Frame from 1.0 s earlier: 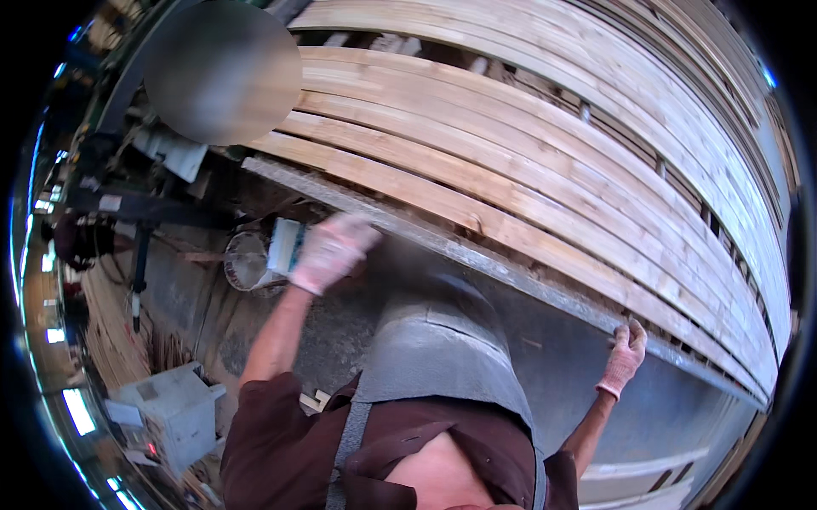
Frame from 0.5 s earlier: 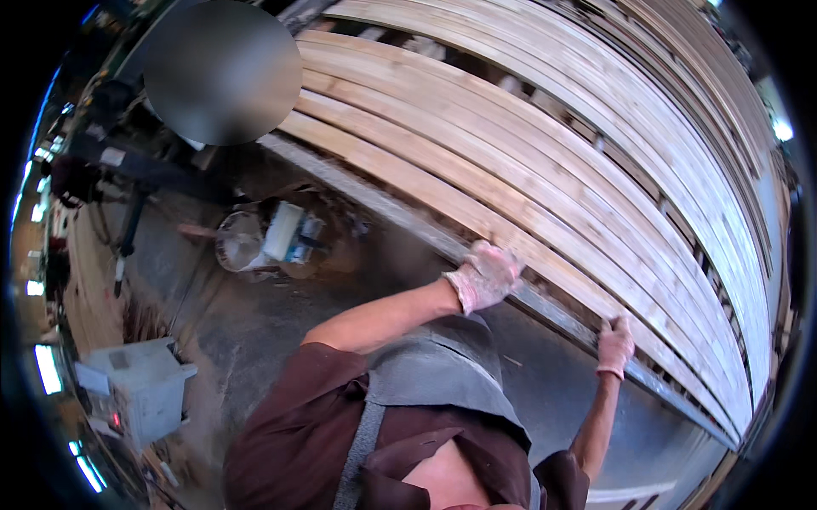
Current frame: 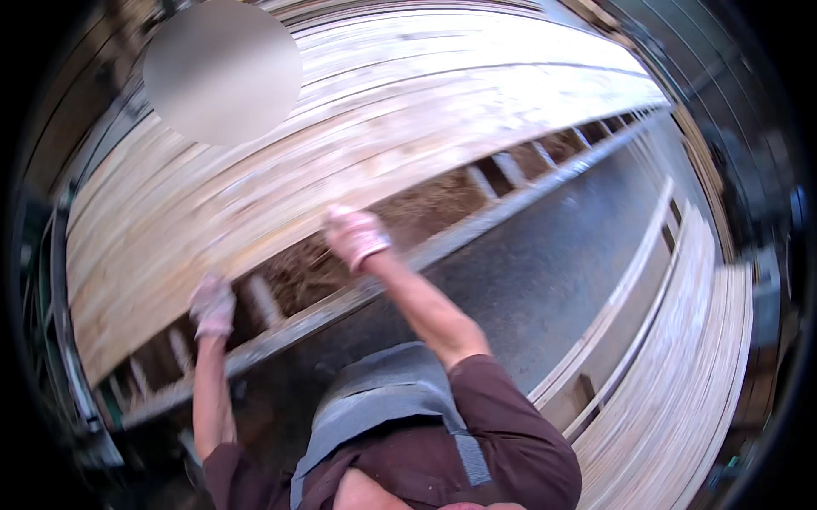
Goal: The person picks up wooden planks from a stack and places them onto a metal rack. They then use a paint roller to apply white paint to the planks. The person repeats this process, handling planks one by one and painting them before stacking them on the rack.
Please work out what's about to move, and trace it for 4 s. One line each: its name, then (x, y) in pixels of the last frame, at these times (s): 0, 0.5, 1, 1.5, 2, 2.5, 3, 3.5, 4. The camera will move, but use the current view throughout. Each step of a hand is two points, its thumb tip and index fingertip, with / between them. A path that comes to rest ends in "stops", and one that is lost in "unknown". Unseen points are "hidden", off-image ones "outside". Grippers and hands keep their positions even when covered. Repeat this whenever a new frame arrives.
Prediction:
long pale wooden plank: (370, 191) (538, 147) (538, 147) (538, 147) (538, 147) (610, 126) (617, 120) (599, 125) (590, 139)
batch of pale wooden planks: (351, 156) (517, 116) (517, 116) (517, 116) (517, 116) (604, 100) (612, 97) (596, 104) (596, 104)
left hand: (226, 283)/(224, 283) (433, 249)/(424, 246) (581, 199)/(569, 199) (594, 185)/(588, 184) (603, 150)/(599, 146) (582, 141)/(582, 144) (612, 126)/(610, 127) (580, 134)/(578, 134) (601, 138)/(594, 136)
right hand: (336, 227)/(340, 226) (503, 250)/(497, 248) (586, 289)/(586, 295) (613, 200)/(609, 202) (624, 151)/(624, 150) (612, 132)/(613, 132) (607, 129)/(607, 129) (617, 130)/(615, 130) (634, 133)/(626, 119)

